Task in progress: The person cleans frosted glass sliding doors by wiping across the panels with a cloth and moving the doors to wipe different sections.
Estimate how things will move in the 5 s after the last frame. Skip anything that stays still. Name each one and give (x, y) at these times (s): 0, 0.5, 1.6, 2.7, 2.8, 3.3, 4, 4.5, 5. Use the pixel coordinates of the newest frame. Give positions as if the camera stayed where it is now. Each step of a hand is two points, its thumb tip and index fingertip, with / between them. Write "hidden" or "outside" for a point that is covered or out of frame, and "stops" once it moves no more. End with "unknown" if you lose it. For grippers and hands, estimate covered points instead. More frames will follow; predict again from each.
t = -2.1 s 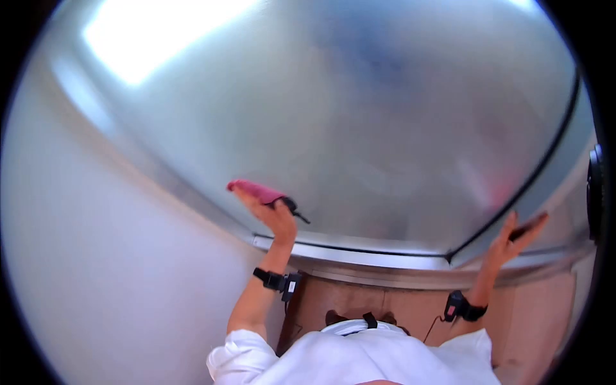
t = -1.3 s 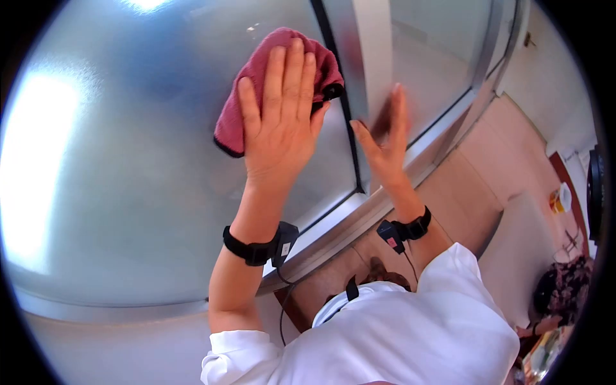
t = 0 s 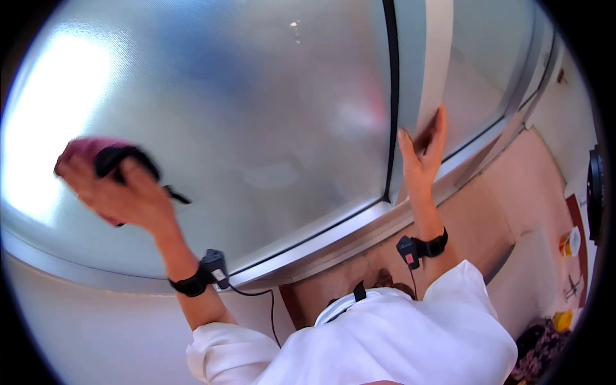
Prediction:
pink cleaning cloth with black trim: (106, 170) (299, 33) (137, 236) (172, 208) (149, 229) (107, 209) (133, 245) (157, 253) (204, 158)
left hand: (128, 154)/(76, 153) (362, 68)/(342, 3) (141, 229)/(126, 232) (192, 206)/(164, 195) (167, 221)/(139, 216) (126, 206)/(95, 202) (133, 241)/(120, 240) (154, 250)/(159, 246) (214, 161)/(194, 139)
right hand: (401, 132)/(438, 106) (417, 128)/(448, 109) (419, 131)/(454, 114) (427, 127)/(459, 104) (429, 129)/(461, 105) (426, 127)/(460, 109) (403, 126)/(437, 101) (204, 111)/(218, 47) (210, 101)/(225, 39)

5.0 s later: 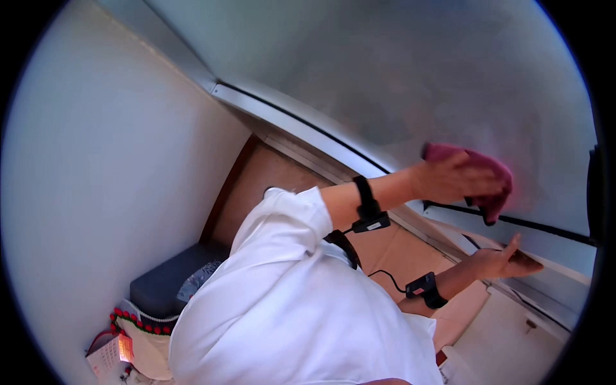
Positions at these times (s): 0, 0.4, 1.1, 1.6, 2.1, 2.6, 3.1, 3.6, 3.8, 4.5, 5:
pink cleaning cloth with black trim: (472, 178) (421, 171) (228, 83) (360, 154) (375, 196) (344, 191) (447, 199) (464, 231) (413, 205) (404, 217) (260, 142)
left hand: (470, 187)/(492, 182) (412, 174)/(438, 184) (231, 77)/(234, 79) (353, 141)/(360, 137) (367, 182)/(373, 185) (323, 209)/(349, 198) (126, 97)/(101, 65) (175, 39)/(127, 26) (169, 40)/(117, 29) (145, 59)/(121, 38) (162, 54)/(154, 33)
right hand: (520, 230)/(542, 247) (515, 238)/(534, 252) (514, 243)/(532, 266) (511, 245)/(528, 270) (432, 248)/(448, 239) (352, 201)/(355, 187) (428, 193)/(450, 206) (459, 223)/(465, 232) (411, 197)/(416, 204) (388, 205)/(405, 209) (262, 160)/(258, 143)

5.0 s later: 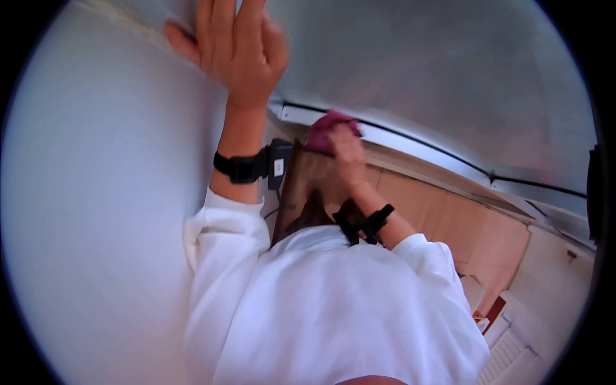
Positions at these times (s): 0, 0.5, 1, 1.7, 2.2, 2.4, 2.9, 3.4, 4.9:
pink cleaning cloth with black trim: (331, 132) (444, 89) (293, 0) hidden hidden hidden hidden hidden hidden
left hand: (265, 15)/outside (253, 24)/outside (215, 46)/(164, 23) (198, 47)/(168, 3) (223, 33)/outside (237, 36)/outside (194, 93)/(180, 0) unknown
right hand: (338, 151)/(330, 134) (432, 125)/(444, 109) (360, 83)/(288, 21) unknown

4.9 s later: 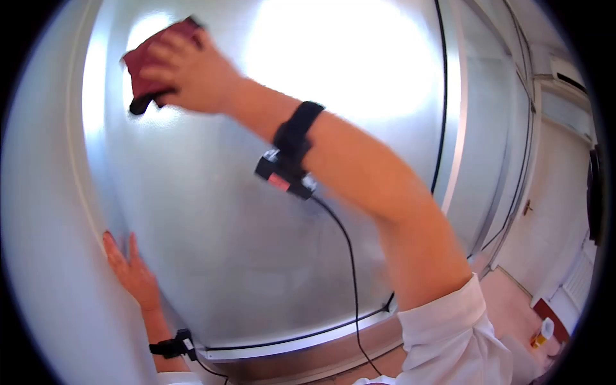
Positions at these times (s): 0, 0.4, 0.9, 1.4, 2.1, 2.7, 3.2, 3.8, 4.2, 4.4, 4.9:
pink cleaning cloth with black trim: (162, 62) (430, 43) (406, 72) (153, 60) (414, 35) (275, 91) (167, 191) (431, 121) (291, 129) (172, 177) (266, 222)
left hand: (130, 254)/(129, 232) (133, 254)/(132, 231) (135, 258)/(132, 234) (136, 252)/(135, 232) (130, 253)/(129, 230) (143, 249)/(128, 232) (136, 252)/(122, 235) (141, 249)/(122, 230) (145, 249)/(120, 226) (145, 251)/(122, 228) (134, 252)/(138, 228)
right hand: (163, 96)/(150, 68) (414, 46)/(432, 31) (393, 76)/(402, 61) (135, 94)/(129, 70) (392, 37)/(414, 25) (239, 116)/(257, 81) (173, 219)/(157, 194) (421, 126)/(432, 114) (273, 149)/(278, 118) (171, 210)/(155, 181) (276, 243)/(256, 227)

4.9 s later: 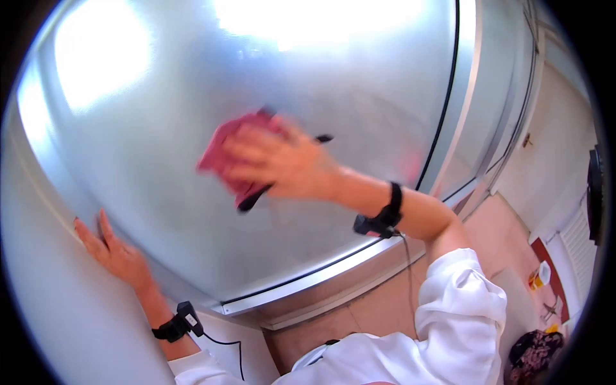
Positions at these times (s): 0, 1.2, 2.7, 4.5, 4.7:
pink cleaning cloth with black trim: (245, 157) (158, 234) (246, 257) hidden (208, 291)
left hand: (104, 238)/(98, 210) (129, 236)/(106, 217) (127, 227)/(100, 213) unknown
right hand: (263, 182)/(232, 167) (169, 251)/(153, 237) (250, 264)/(234, 256) unknown

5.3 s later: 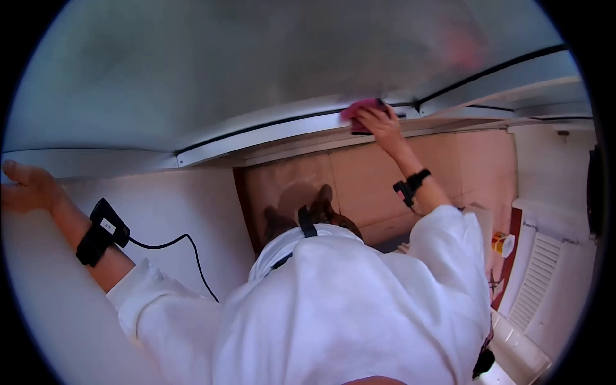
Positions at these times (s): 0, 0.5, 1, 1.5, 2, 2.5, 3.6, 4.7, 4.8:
pink cleaning cloth with black trim: (367, 115) (443, 83) (459, 79) (463, 93) (496, 112) (464, 104) (495, 106) (526, 103) (516, 99)
right hand: (372, 124)/(361, 113) (437, 72)/(451, 72) (447, 78)/(459, 69) (448, 101)/(466, 93) (504, 124)/(496, 110) (463, 105)/(455, 103) (497, 105)/(497, 105) (522, 100)/(525, 100) (509, 99)/(516, 93)

